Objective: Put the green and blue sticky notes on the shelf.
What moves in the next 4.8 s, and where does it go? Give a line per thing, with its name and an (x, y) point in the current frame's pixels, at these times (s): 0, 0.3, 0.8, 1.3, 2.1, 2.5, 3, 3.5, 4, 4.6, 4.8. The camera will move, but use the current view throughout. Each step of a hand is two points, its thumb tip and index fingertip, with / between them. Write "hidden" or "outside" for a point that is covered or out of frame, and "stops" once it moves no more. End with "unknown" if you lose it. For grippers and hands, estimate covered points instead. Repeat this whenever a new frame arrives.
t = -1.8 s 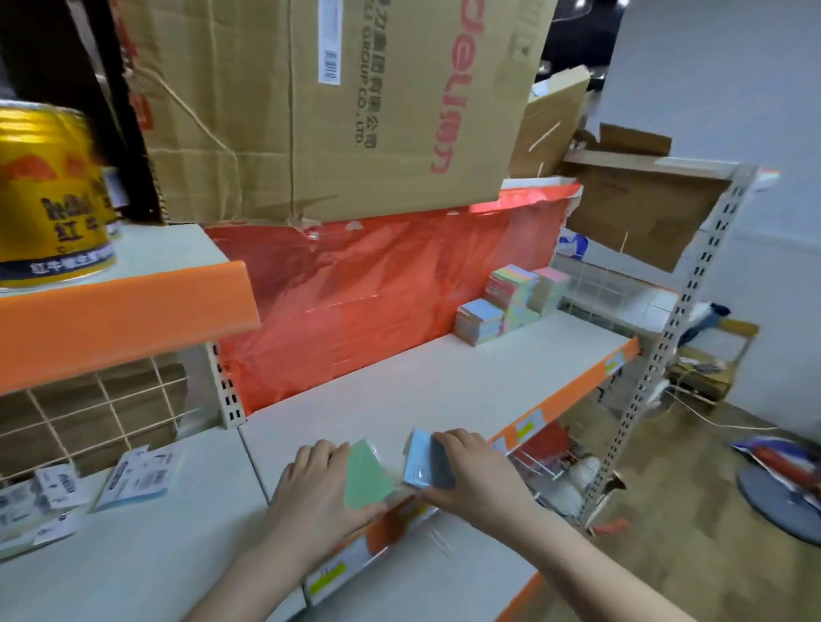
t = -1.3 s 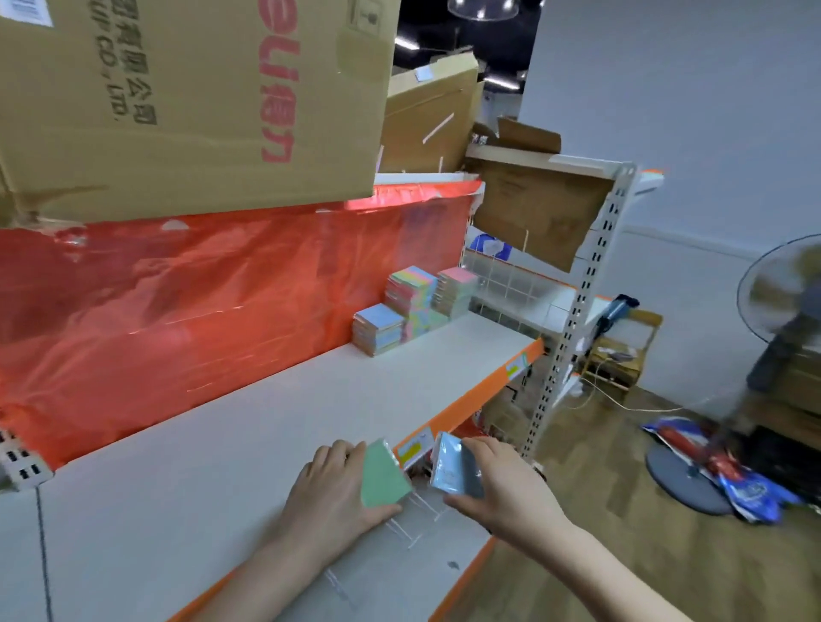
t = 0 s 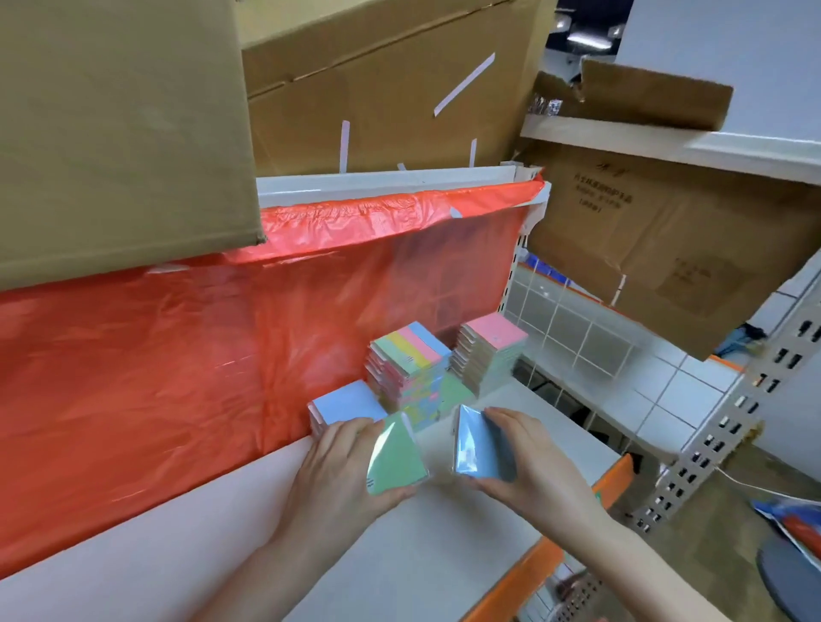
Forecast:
green sticky note pad: (394, 458) (398, 426) (336, 489) (298, 523) (337, 464) (490, 421) (475, 379) (455, 379) stops
blue sticky note pad: (482, 445) (466, 410) (370, 418) (342, 409) (350, 403) stops
left hand: (416, 487)/(390, 424) (416, 450)/(382, 404) (366, 504)/(309, 479) (331, 542)/(269, 519) (366, 487)/(318, 438) (510, 457)/(471, 403) (413, 452)/(398, 421) (361, 455)/(358, 421) (348, 433)/(355, 411) (349, 438)/(344, 412) (343, 436)/(330, 405)
right hand: (461, 477)/(478, 407) (464, 444)/(458, 380) (382, 453)/(362, 399) (335, 428)/(322, 381) (352, 398)/(346, 382) (496, 428)/(483, 406) (486, 391)/(481, 372) (481, 432)/(466, 400) (479, 451)/(460, 412) (412, 437)/(381, 424) (384, 432)/(351, 404)

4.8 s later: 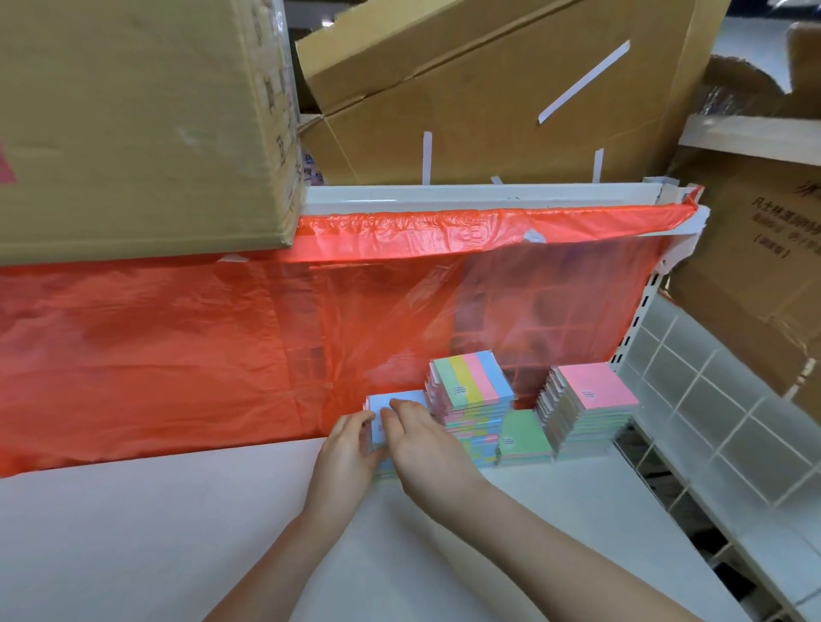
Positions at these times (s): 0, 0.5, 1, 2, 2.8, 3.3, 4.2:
left hand: (381, 447)/(379, 412) (362, 463)/(364, 431) (189, 586)/(207, 555) outside outside outside outside
right hand: (419, 459)/(394, 418) (419, 480)/(400, 452) (295, 529)/(273, 510) outside outside outside outside

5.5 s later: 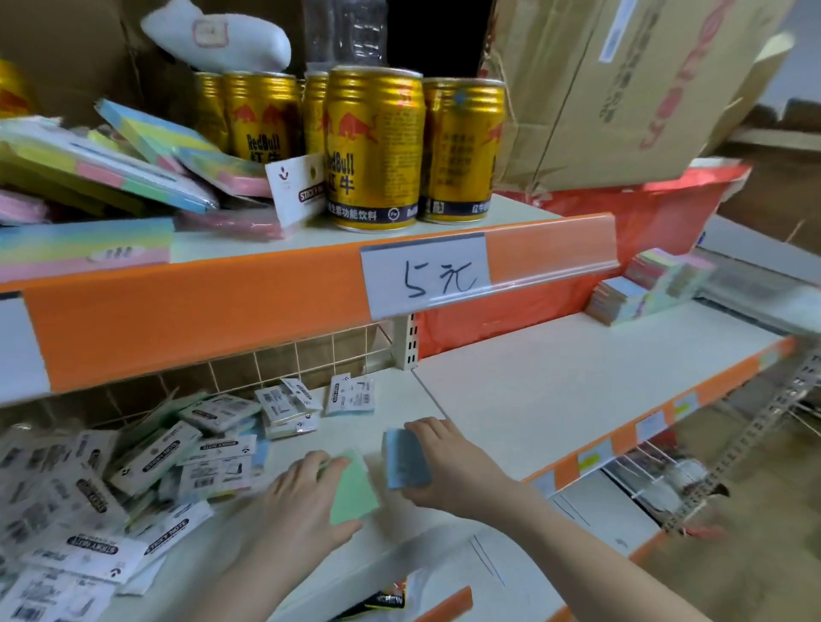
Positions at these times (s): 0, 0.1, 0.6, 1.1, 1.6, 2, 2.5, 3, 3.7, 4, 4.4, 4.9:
green sticky note pad: (351, 489) (371, 479) (516, 449) (648, 436) (696, 388) (665, 336) (657, 316) (644, 310) (627, 311) (626, 310) (672, 292) (701, 298)
blue sticky note pad: (407, 458) (429, 452) (571, 438) (724, 434) (766, 402) (724, 347) (697, 320) (681, 301) (625, 287) stops
left hand: (371, 526)/(355, 458) (391, 502)/(372, 433) (540, 470)/(515, 412) (668, 484)/(642, 423) (711, 414)/(683, 383) (679, 355)/(658, 332) (671, 329)/(646, 311) (665, 335)/(639, 305) (645, 324)/(618, 297) (644, 325)/(618, 298) (689, 304)/(664, 279) (712, 303)/(703, 290)
right hand: (399, 481)/(403, 414) (420, 476)/(426, 409) (564, 462)/(570, 399) (721, 452)/(715, 400) (757, 414)/(762, 367) (714, 356)/(721, 318) (692, 328)/(694, 296) (695, 309)/(675, 287) (638, 289)/(627, 277) (639, 291)/(625, 283) (676, 288)/(666, 282) (712, 300)/(706, 294)

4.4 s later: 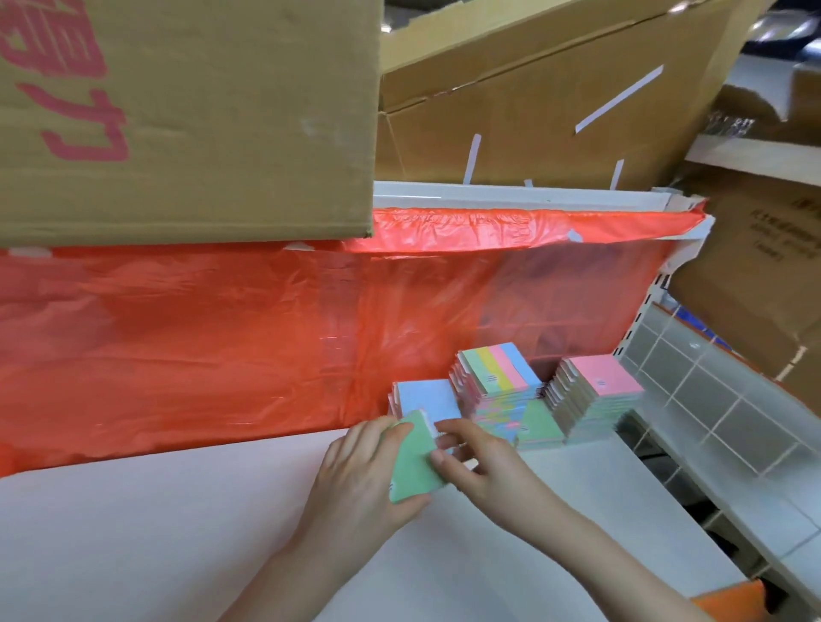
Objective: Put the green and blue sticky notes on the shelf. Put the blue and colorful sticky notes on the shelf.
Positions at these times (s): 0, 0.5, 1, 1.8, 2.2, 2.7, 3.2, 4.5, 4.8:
green sticky note pad: (416, 458) (560, 457) (541, 412) (542, 415) (542, 415) (542, 415) (542, 415) hidden hidden
left hand: (428, 499)/(412, 427) (537, 487)/(534, 452) (438, 447)/(433, 414) (428, 461)/(433, 421) (431, 436)/(426, 409) (435, 424)/(404, 388) (420, 436)/(406, 395) outside outside
right hand: (430, 450)/(424, 431) (584, 466)/(577, 449) (563, 438)/(561, 409) (553, 462)/(532, 444) (550, 483)/(533, 443) (526, 481)/(501, 461) (454, 468)/(436, 421) (169, 614)/(148, 608) outside

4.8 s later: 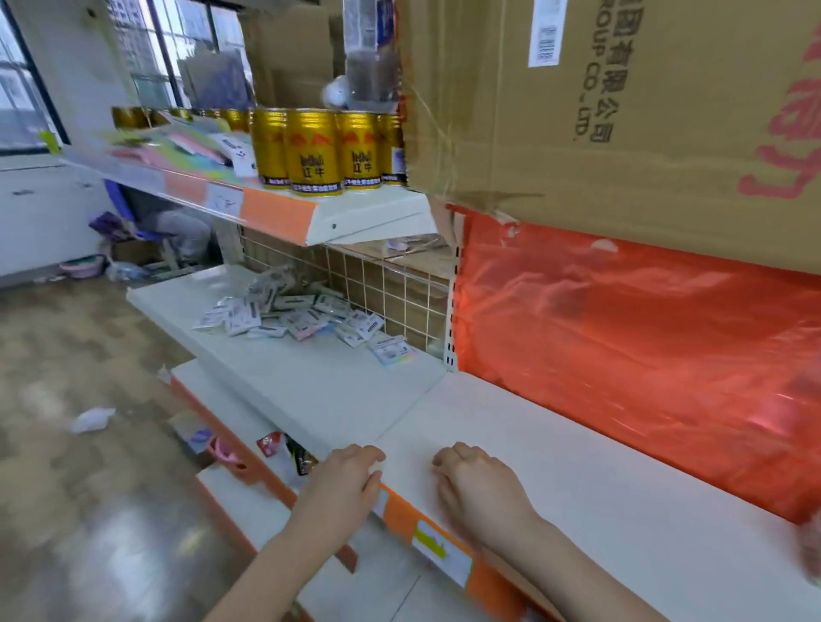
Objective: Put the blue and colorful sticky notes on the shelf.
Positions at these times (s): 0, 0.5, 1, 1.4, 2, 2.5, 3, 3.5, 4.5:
blue sticky note pad: hidden hidden hidden hidden (274, 329) (270, 331) (271, 346) (288, 373) (323, 377)
multicolored striped sticky note pad: hidden (304, 325) (304, 325) (304, 325) (306, 327) (298, 351) (329, 381) (316, 382) (349, 396)
left hand: (379, 459)/(387, 441) (230, 406)/(246, 395) (233, 356)/(245, 339) (257, 326)/(267, 311) (257, 360)/(262, 341) (248, 342)/(254, 347) (273, 321)/(288, 317) (293, 349)/(308, 346) (310, 385)/(341, 359)
right hand: (444, 468)/(432, 450) (304, 402)/(302, 392) (284, 354)/(286, 344) (278, 328)/(290, 313) (284, 331)/(298, 320) (283, 346)/(292, 349) (319, 380)/(337, 366) (305, 384)/(313, 381) (307, 384)/(354, 386)

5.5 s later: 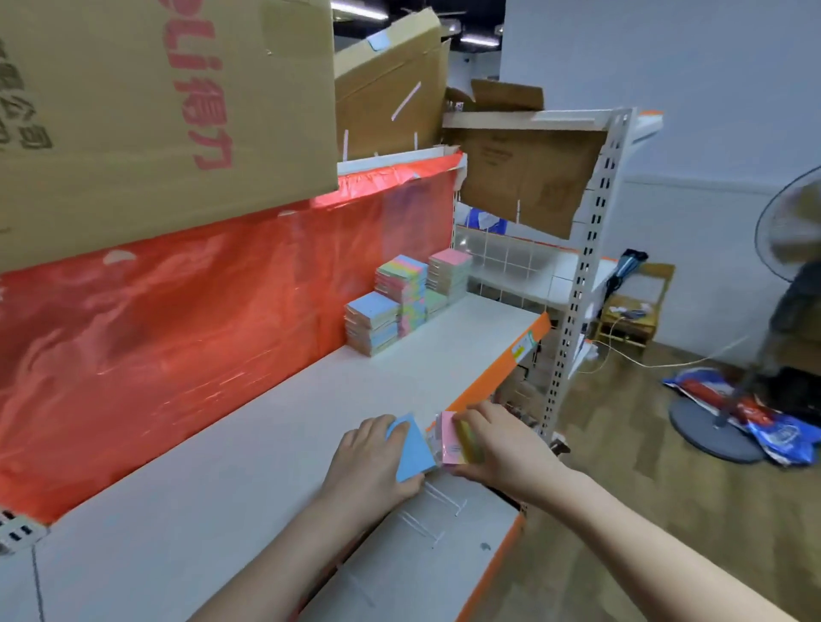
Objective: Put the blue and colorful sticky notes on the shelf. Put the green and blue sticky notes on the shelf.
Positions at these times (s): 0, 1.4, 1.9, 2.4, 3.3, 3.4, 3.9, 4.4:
blue sticky note pad: (410, 449) (390, 299) (378, 296) (377, 299) (382, 291) (382, 291) (382, 291) hidden
multicolored striped sticky note pad: (459, 439) (410, 275) (388, 278) (388, 279) (395, 272) (395, 272) (395, 272) hidden
left hand: (422, 473)/(409, 419) (405, 309)/(384, 303) (396, 299)/(369, 280) (391, 303)/(370, 283) (381, 304)/(374, 304) (370, 324)/(366, 325) (279, 478)/(260, 470) outside
right hand: (441, 466)/(461, 429) (426, 281)/(411, 252) (410, 277)/(387, 257) (407, 278)/(386, 256) (404, 265)/(393, 269) (395, 282)/(385, 288) (329, 401)/(307, 407) outside

